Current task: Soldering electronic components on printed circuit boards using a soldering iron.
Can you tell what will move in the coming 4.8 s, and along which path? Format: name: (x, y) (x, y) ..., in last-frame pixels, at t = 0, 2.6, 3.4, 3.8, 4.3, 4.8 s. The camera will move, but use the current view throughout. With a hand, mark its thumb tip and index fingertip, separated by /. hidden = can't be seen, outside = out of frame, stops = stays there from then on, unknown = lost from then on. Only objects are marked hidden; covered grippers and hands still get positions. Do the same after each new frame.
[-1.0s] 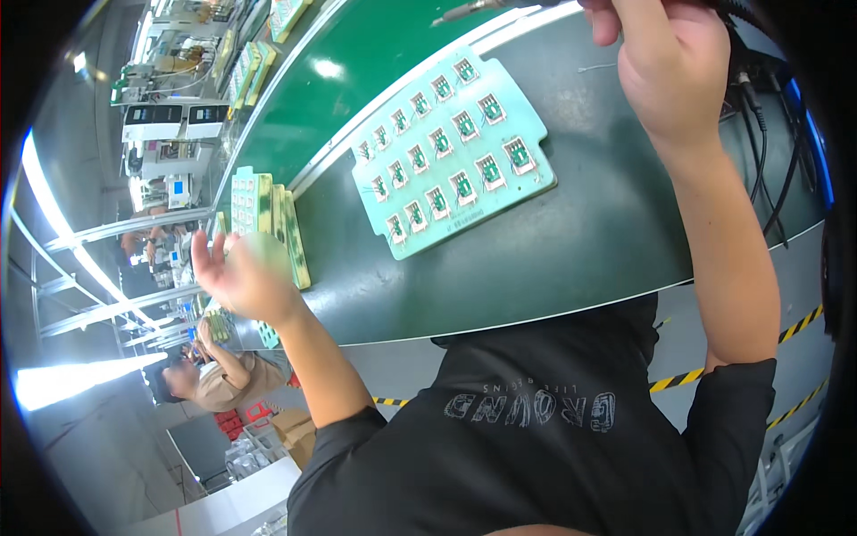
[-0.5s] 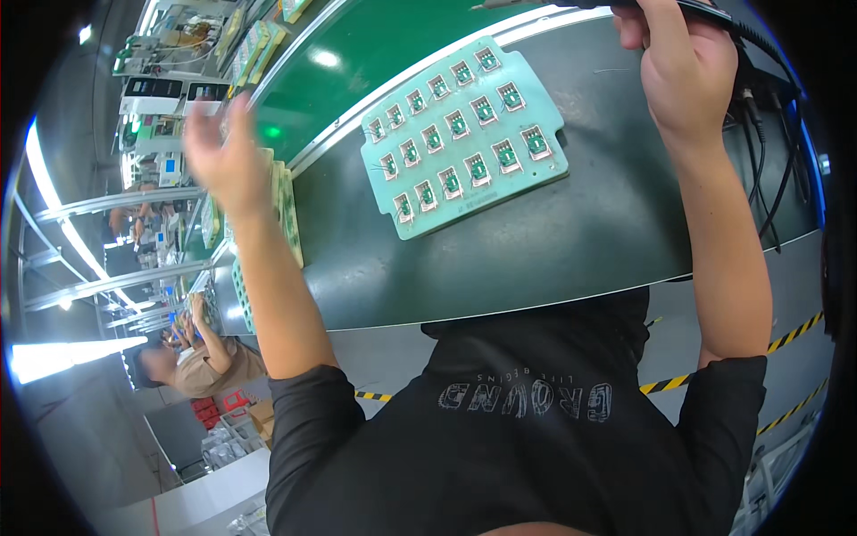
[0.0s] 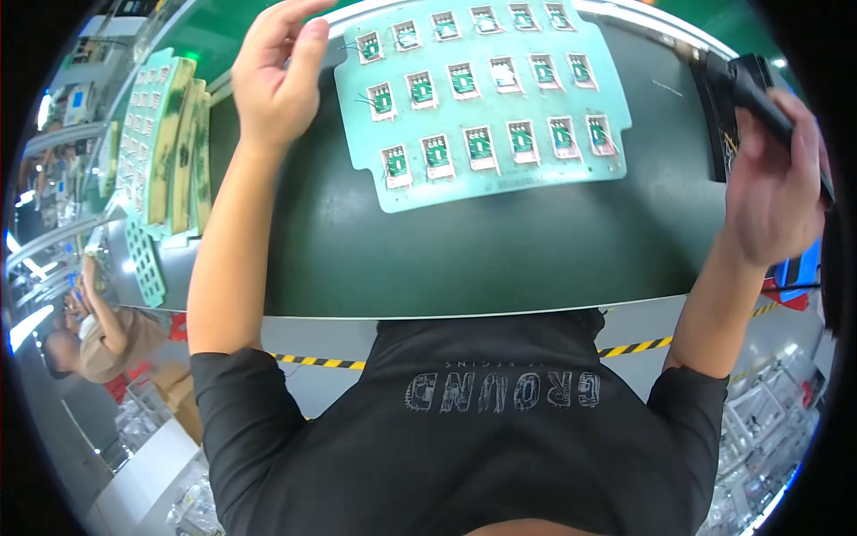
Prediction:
black-handled soldering iron: (745, 88) (557, 91) (582, 118) (535, 114) (548, 123) (506, 102)
left hand: (312, 23)/outside (349, 32)/(371, 11) (349, 32)/(369, 13) (339, 40)/(360, 18) stops

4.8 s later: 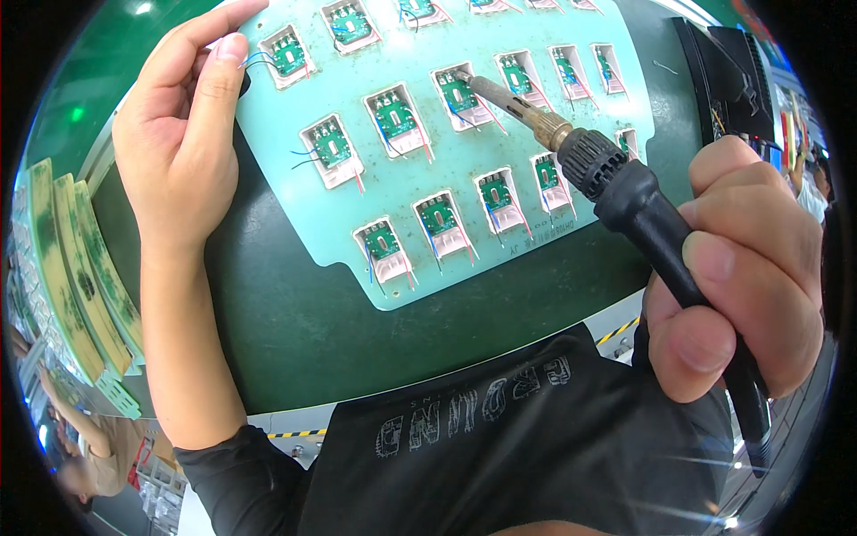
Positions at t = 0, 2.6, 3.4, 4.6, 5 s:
black-handled soldering iron: (615, 186) (733, 261) (722, 245) (717, 238) (692, 222)
left hand: (226, 48)/(249, 10) (464, 139)/outside (356, 147)/(363, 7) (450, 111)/outside (375, 144)/outside
right hand: (677, 398)/(720, 234) (773, 401)/(785, 310) (774, 401)/(781, 326) (774, 381)/(771, 317) (770, 372)/(764, 313)

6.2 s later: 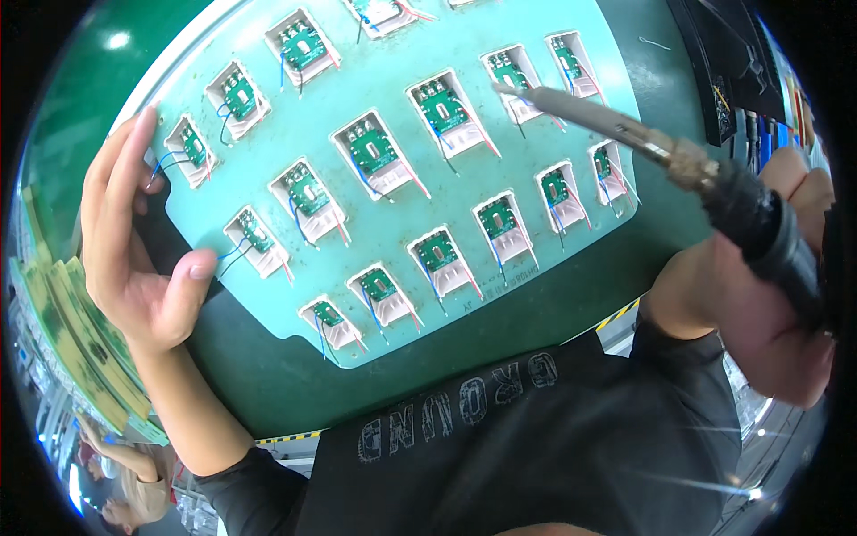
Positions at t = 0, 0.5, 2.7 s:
black-handled soldering iron: (753, 217) (792, 133) (794, 247)
left hand: (214, 251)/(141, 114) (207, 262)/(135, 116) (228, 235)/(149, 68)

